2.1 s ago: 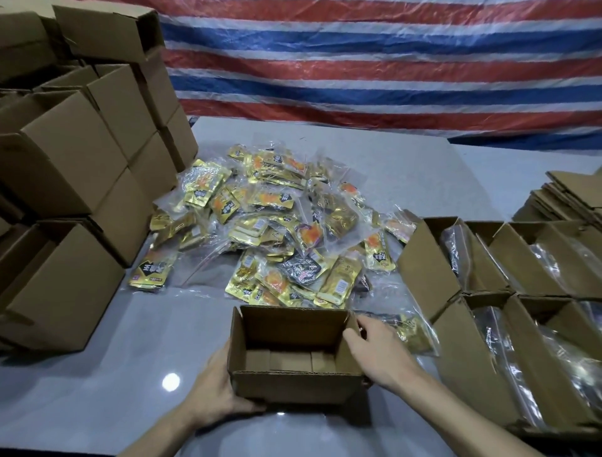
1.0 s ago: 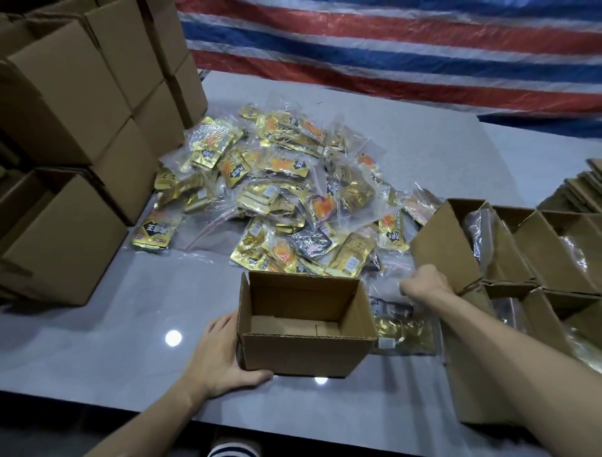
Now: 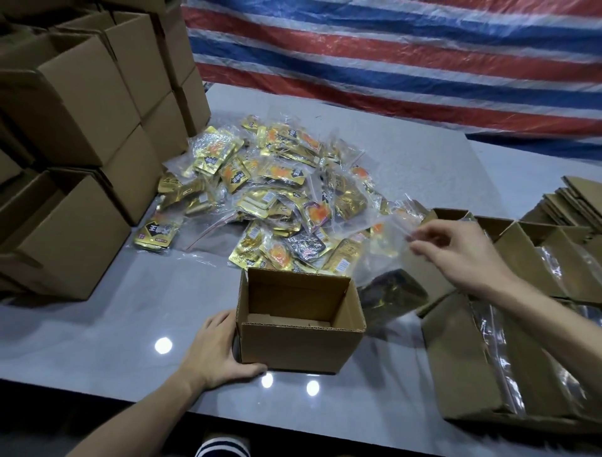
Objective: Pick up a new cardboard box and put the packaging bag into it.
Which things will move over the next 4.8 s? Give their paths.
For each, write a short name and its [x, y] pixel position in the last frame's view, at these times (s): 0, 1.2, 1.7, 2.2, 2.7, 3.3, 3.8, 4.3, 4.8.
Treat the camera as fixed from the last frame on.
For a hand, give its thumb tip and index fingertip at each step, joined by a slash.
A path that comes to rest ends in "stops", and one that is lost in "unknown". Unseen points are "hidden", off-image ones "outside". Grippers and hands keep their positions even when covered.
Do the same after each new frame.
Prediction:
clear bag of gold and black packets: [390, 281] [319, 256] [317, 260] [316, 276] [292, 288] [298, 293] [276, 303] [272, 305] [296, 306]
left hand: [266, 366]/[260, 320] [265, 366]/[255, 322] [265, 365]/[255, 320] [264, 365]/[257, 320] [263, 365]/[255, 321] [265, 363]/[251, 311] [265, 362]/[251, 307] [266, 360]/[253, 305] [266, 362]/[255, 310]
right hand: [410, 243]/[405, 239] [344, 213]/[329, 206] [331, 222]/[313, 219] [346, 235]/[316, 240] [291, 259]/[298, 254] [333, 265]/[327, 271] [317, 308]/[283, 310] [268, 303]/[272, 320] [334, 215]/[334, 241]

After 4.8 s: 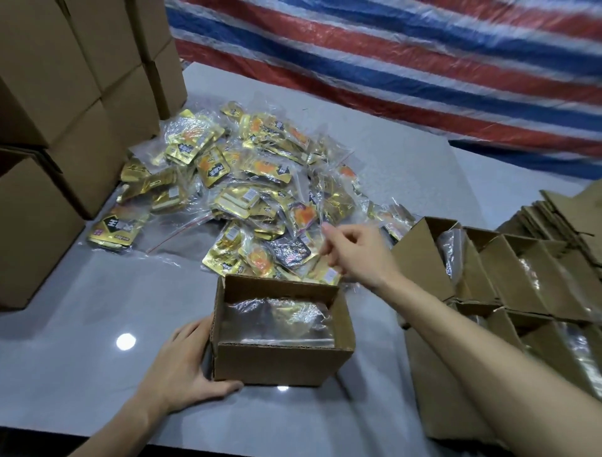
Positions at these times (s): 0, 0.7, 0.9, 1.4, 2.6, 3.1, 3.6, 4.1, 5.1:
clear bag of gold packets: [336, 203] [339, 206] [348, 202] [331, 179] [273, 287] [291, 296] [280, 304] [263, 317] [266, 315]
right hand: [326, 223]/[325, 252] [358, 219]/[352, 221] [362, 189]/[359, 195] [372, 116]/[368, 122] [353, 228]/[311, 227] [351, 242]/[319, 242] [306, 260]/[296, 269] [284, 298]/[282, 290] [303, 298]/[294, 293]

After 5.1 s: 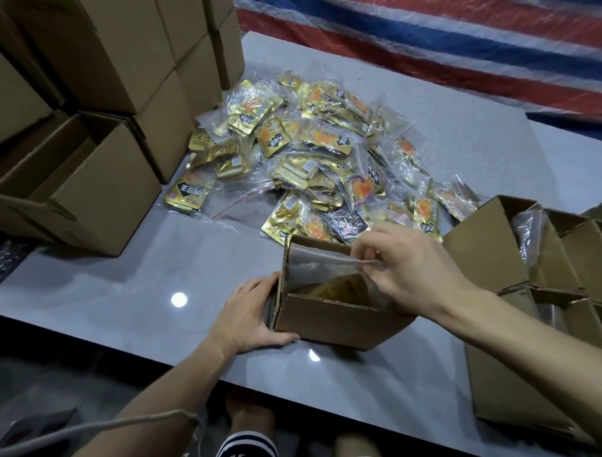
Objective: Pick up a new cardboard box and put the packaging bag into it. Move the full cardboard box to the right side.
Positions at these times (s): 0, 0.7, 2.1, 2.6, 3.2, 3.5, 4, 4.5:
open brown cardboard box: [343, 297] [342, 296] [345, 296] [416, 277] [588, 133] outside outside outside
clear bag of gold packets: [331, 280] [310, 280] [338, 289] [338, 289] [338, 289] [338, 289] [338, 289] hidden
left hand: [297, 335]/[283, 279] [298, 336]/[288, 278] [295, 337]/[289, 297] [313, 292]/[313, 277] [550, 197]/[539, 151] outside [559, 166]/[571, 156] [547, 166]/[547, 164]
right hand: [368, 267]/[361, 261] [312, 269]/[324, 288] [360, 340]/[372, 325] [428, 311]/[477, 313] outside outside outside outside

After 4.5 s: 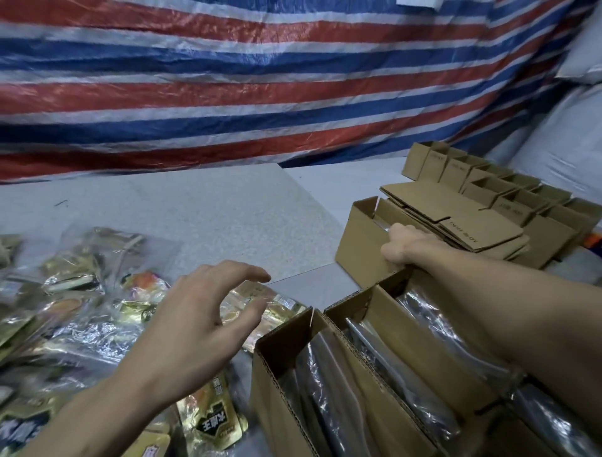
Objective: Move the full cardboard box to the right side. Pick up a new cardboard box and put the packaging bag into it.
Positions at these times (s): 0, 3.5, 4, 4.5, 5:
open brown cardboard box: [381, 240] [365, 229] stops

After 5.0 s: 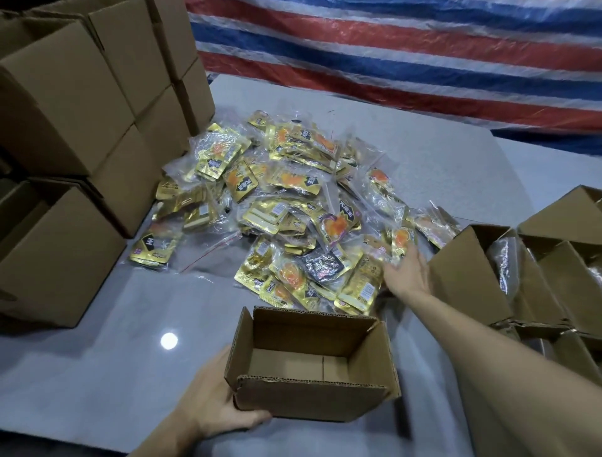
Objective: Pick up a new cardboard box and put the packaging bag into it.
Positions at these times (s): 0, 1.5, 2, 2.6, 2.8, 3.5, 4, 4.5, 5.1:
open brown cardboard box: [312, 366] [317, 362] [316, 360] [314, 362] [318, 378] [315, 363] [315, 373] [318, 363] [314, 364]
clear bag of gold packets: [362, 281] [365, 289] [376, 276] [375, 289] [375, 284] [368, 260] [316, 346] [319, 332] [293, 347]
left hand: [268, 418]/[258, 358] [271, 410]/[268, 371] [270, 407]/[270, 364] [270, 415]/[265, 369] [266, 421]/[261, 369] [271, 415]/[254, 356] [278, 417]/[268, 364] [272, 417]/[263, 370] [273, 416]/[269, 361]
right hand: [383, 261]/[408, 240] [374, 268]/[377, 259] [378, 247]/[382, 248] [387, 257]/[388, 255] [402, 223]/[400, 225] [469, 155]/[443, 155] [350, 288]/[340, 289] [359, 306]/[352, 301] [331, 371]/[313, 373]

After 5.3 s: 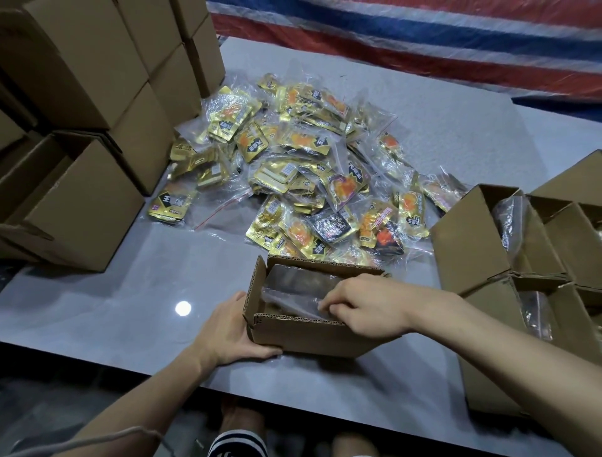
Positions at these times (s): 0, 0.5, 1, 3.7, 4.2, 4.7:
clear bag of gold packets: [301, 292] [296, 286] [315, 293] hidden hidden hidden
red-zip clear bag of gold packets: [214, 184] [214, 184] [214, 184] hidden [300, 270] [301, 276]
right hand: [331, 305]/[316, 309] [310, 288]/[313, 299] [279, 206]/[280, 223] unknown

